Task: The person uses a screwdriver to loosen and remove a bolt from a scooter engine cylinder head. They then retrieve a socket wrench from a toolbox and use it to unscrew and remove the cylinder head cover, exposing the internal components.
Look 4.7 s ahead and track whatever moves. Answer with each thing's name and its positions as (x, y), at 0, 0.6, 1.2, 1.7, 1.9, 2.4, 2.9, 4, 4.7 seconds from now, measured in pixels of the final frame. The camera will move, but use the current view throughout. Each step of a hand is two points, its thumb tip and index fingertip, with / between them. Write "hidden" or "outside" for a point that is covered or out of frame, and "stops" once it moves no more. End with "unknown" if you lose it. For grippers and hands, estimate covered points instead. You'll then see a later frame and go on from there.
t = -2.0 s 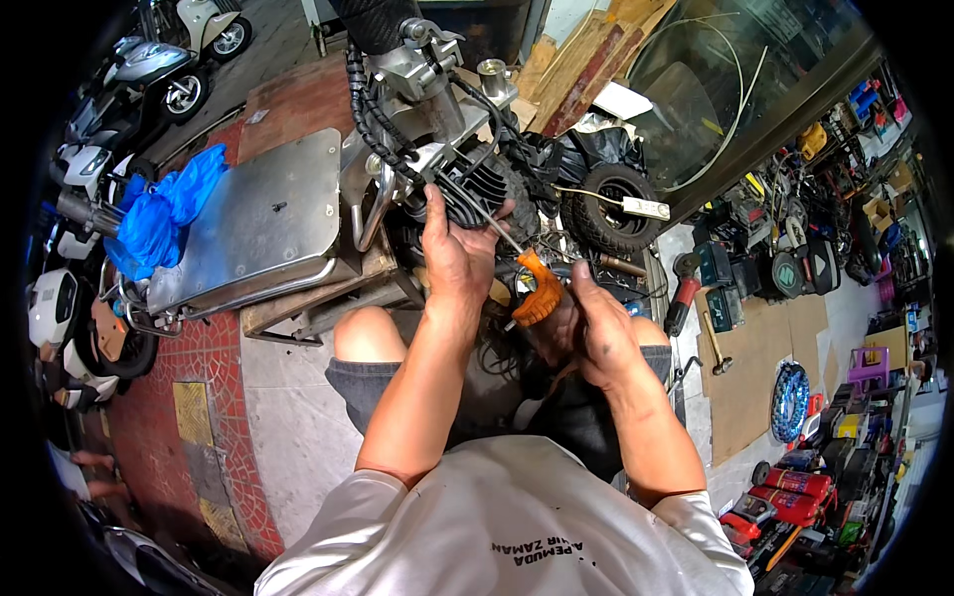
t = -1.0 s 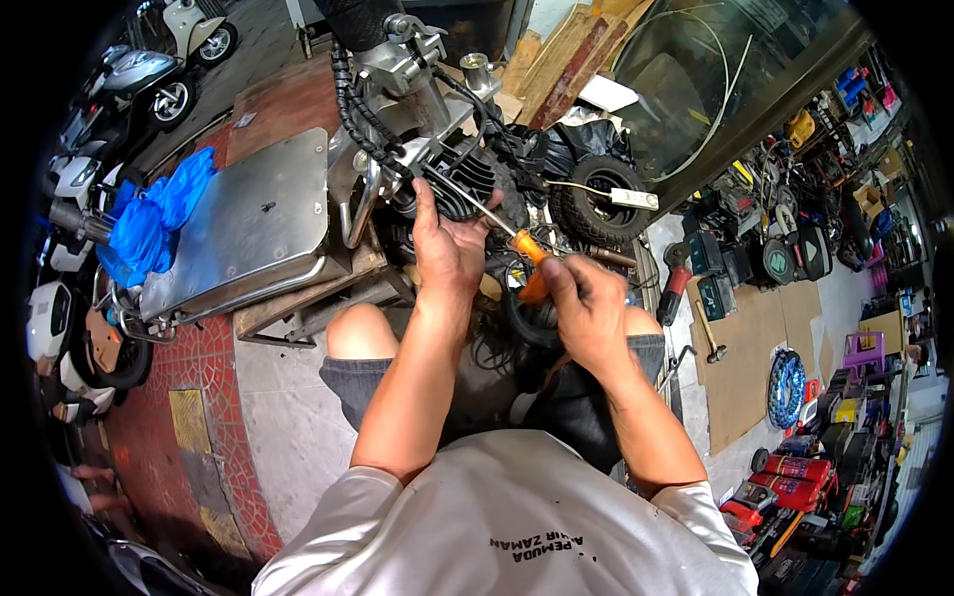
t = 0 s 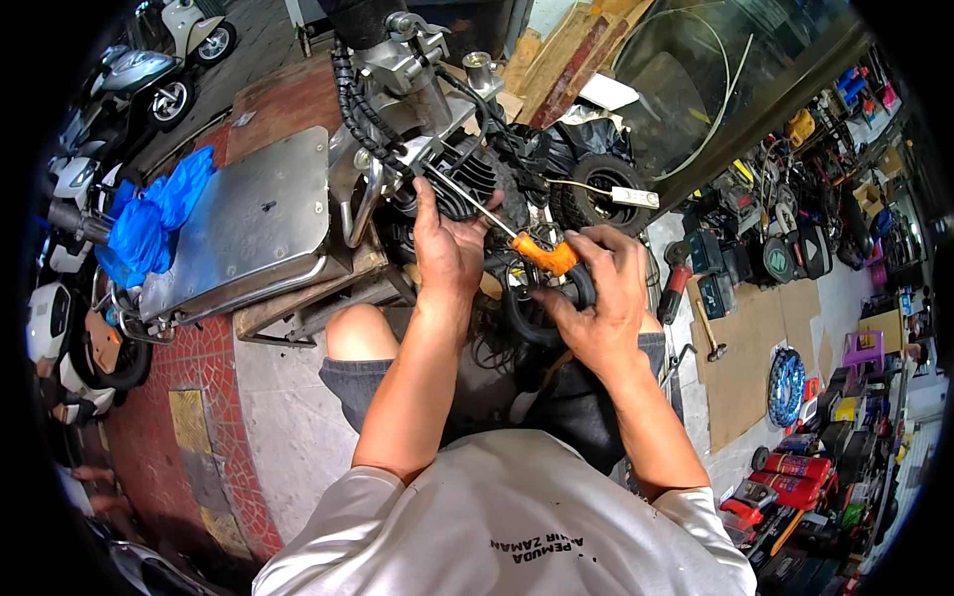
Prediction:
right hand: (552, 280)/(578, 233) (530, 313)/(532, 268) (548, 267)/(579, 223) (554, 268)/(552, 242) (529, 315)/(539, 262) (576, 227)/(567, 217) (540, 250)/(505, 254) (533, 281)/(560, 247) (519, 292)/(540, 247)

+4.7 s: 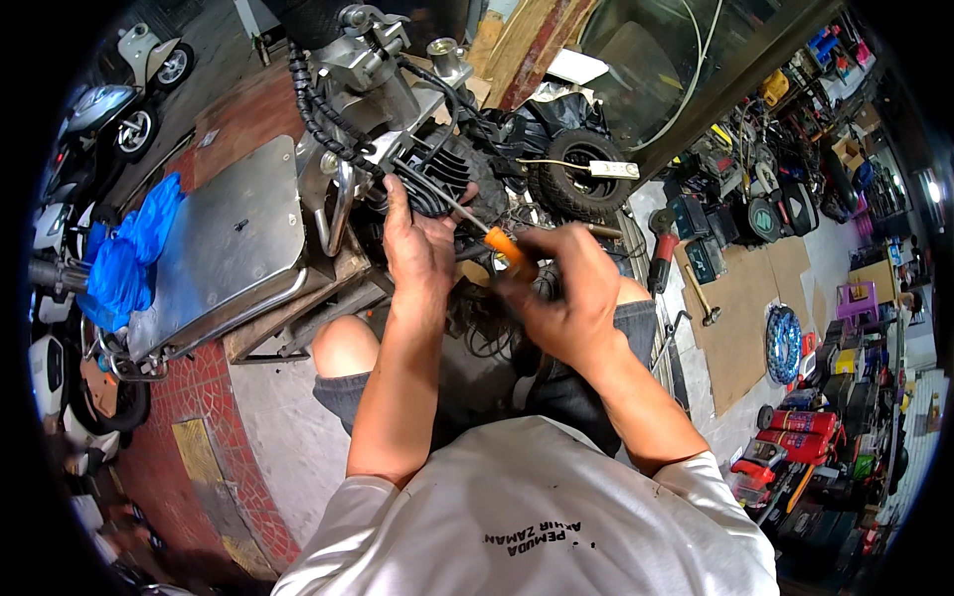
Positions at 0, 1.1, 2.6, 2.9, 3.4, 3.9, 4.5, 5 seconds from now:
orange-handled hex screwdriver: (493, 235) (490, 238) (495, 231) (485, 245) (485, 236) (485, 232) (481, 231) (481, 210)
left hand: (380, 179)/(420, 158) (384, 179)/(427, 161) (380, 177)/(424, 156) (381, 178)/(430, 163) (378, 178)/(427, 158) (380, 174)/(424, 157) (377, 176)/(423, 156) (417, 154)/(438, 151)
right hand: (509, 283)/(525, 235) (523, 256)/(496, 271) (509, 266)/(520, 229) (504, 267)/(495, 240) (523, 225)/(509, 245) (525, 225)/(526, 222) (509, 238)/(478, 271) (484, 276)/(486, 239)

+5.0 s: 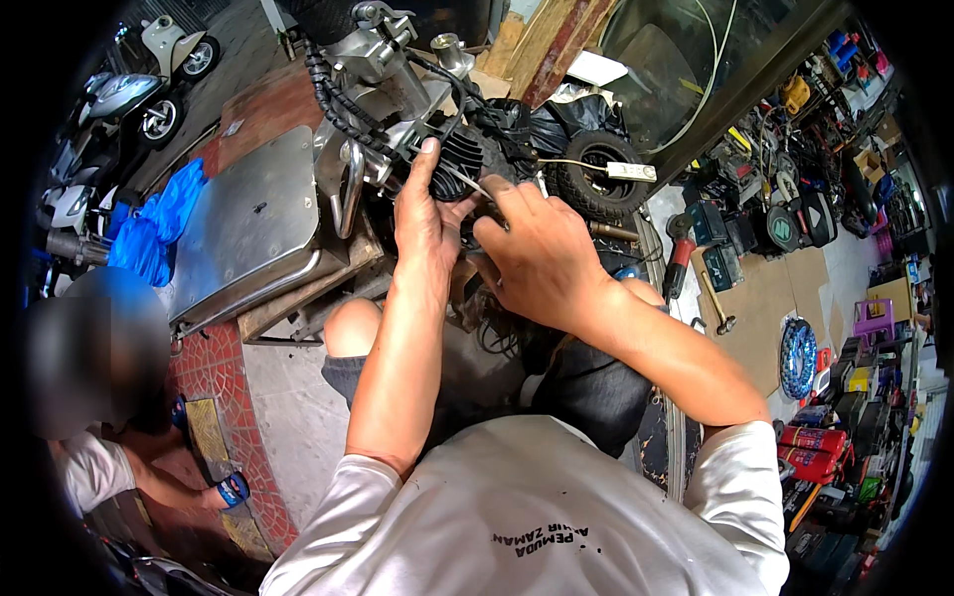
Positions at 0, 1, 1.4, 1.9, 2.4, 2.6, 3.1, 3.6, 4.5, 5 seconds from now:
orange-handled hex screwdriver: (489, 201) (486, 226) (493, 246) (584, 168) (493, 226) (488, 222) (465, 211) (446, 189) (474, 230) (472, 232)
black finned housing: (453, 165) (446, 169) (448, 167) (443, 172) (444, 170) (444, 171) (446, 169) (446, 170) (441, 175) (439, 178)
left hand: (430, 146)/(452, 144) (424, 155)/(453, 165) (425, 153)/(447, 155) (411, 156)/(446, 149) (409, 163)/(444, 148) (407, 165)/(436, 155) (420, 151)/(429, 151) (425, 147)/(429, 147) (410, 152)/(435, 153) (407, 154)/(437, 156)
right hand: (490, 266)/(492, 229) (438, 232)/(455, 229) (455, 285)/(482, 248) (587, 181)/(576, 144) (510, 249)/(485, 209) (507, 242)/(482, 206) (504, 236)/(466, 197) (499, 241)/(457, 196) (475, 249)/(461, 198) (460, 249)/(452, 206)

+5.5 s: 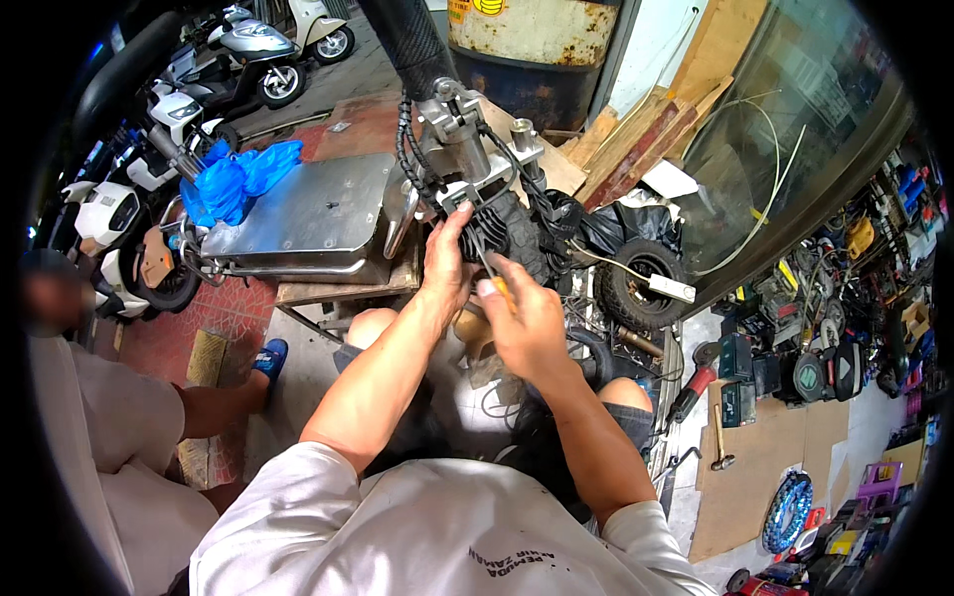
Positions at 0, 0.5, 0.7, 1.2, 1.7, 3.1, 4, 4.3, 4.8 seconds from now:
orange-handled hex screwdriver: (498, 282) (533, 279) (520, 205) (497, 281) (505, 285) (517, 290) (522, 290) (527, 285) (546, 278)
black finned housing: (483, 235) (487, 233) (495, 234) (478, 240) (477, 239) (476, 238) (481, 234) (476, 236) (506, 228)
left hand: (462, 204)/(481, 212) (460, 216)/(469, 218) (477, 223)/(463, 224) (502, 264)/(458, 227) (495, 252)/(467, 229) (487, 249)/(479, 246) (474, 230)/(475, 245) (480, 226)/(478, 263) (517, 240)/(503, 249)
right hand: (487, 284)/(492, 256) (541, 234)/(538, 239) (515, 209)/(511, 203) (483, 216)/(489, 198) (482, 208)/(490, 210) (472, 207)/(482, 204) (474, 207)/(482, 214) (477, 201)/(480, 214) (497, 192)/(506, 207)

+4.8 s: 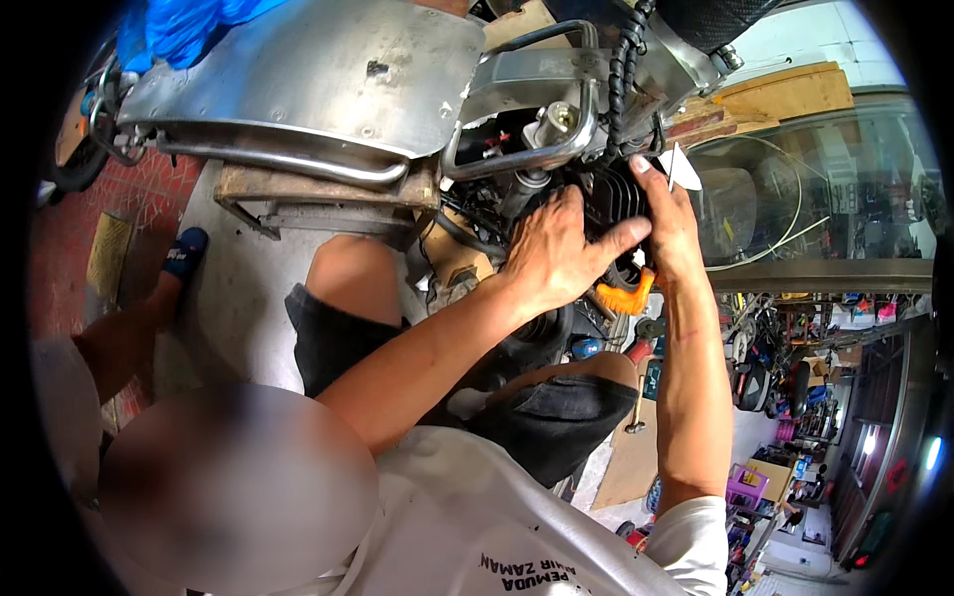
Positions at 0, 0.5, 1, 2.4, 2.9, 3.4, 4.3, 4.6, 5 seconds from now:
orange-handled hex screwdriver: (645, 277) (665, 208) (679, 232) (627, 267) hidden hidden (634, 261) (640, 284) (635, 292)
black finned housing: (613, 197) (669, 203) (677, 184) (587, 197) (550, 211) (562, 223) (563, 202) (563, 199) (563, 189)
left hand: (640, 228)/(579, 206) (664, 242)/(629, 220) (660, 256)/(626, 205) (612, 249)/(597, 207) (548, 258)/(517, 206) (578, 263)/(531, 200) (550, 254)/(559, 168) (542, 238)/(545, 167) (559, 230)/(556, 165)
right hand: (634, 160)/(614, 169) (684, 156)/(655, 162) (688, 139)/(662, 153) (589, 202)/(576, 181) (591, 228)/(574, 184) (584, 262)/(579, 195) (557, 221)/(573, 181) (565, 218)/(569, 193) (569, 201)/(574, 163)

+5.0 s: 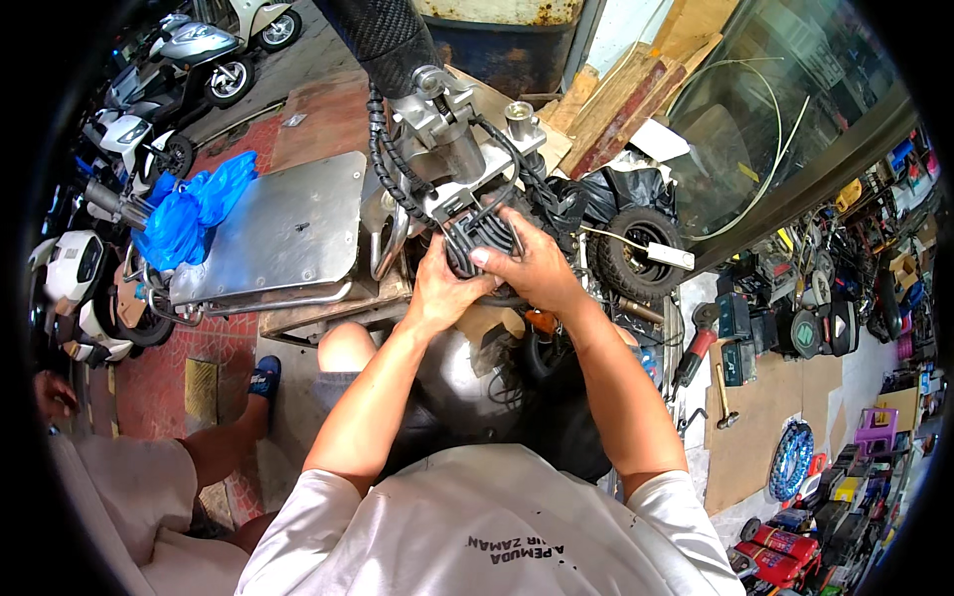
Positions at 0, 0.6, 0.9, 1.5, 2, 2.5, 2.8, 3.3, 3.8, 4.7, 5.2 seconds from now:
orange-handled hex screwdriver: (537, 311) (535, 320) (541, 428) (542, 500) (542, 500) (542, 500) (542, 500) (542, 500) (542, 500) hidden hidden
black finned housing: (481, 241) (485, 242) (471, 231) (437, 222) (460, 228) (479, 234) (462, 231) (443, 186) (451, 204) (467, 217) (474, 214)
left hand: (495, 277)/(473, 223) (505, 278)/(473, 225) (465, 254)/(448, 230) (435, 207)/(440, 195) (459, 233)/(463, 210) (494, 247)/(473, 209) (468, 227)/(469, 213) (457, 174)/(463, 165) (458, 180)/(466, 182) (492, 238)/(462, 206) (468, 218)/(451, 191)
right hand: (475, 254)/(488, 213) (481, 252)/(495, 212) (483, 261)/(525, 248) (584, 446)/(574, 466) (734, 395)/(726, 400) (659, 447)/(665, 443) (600, 495)/(612, 492) (598, 473)/(615, 466) (596, 472)/(609, 472) (608, 483)/(619, 480) (599, 509)/(622, 518)

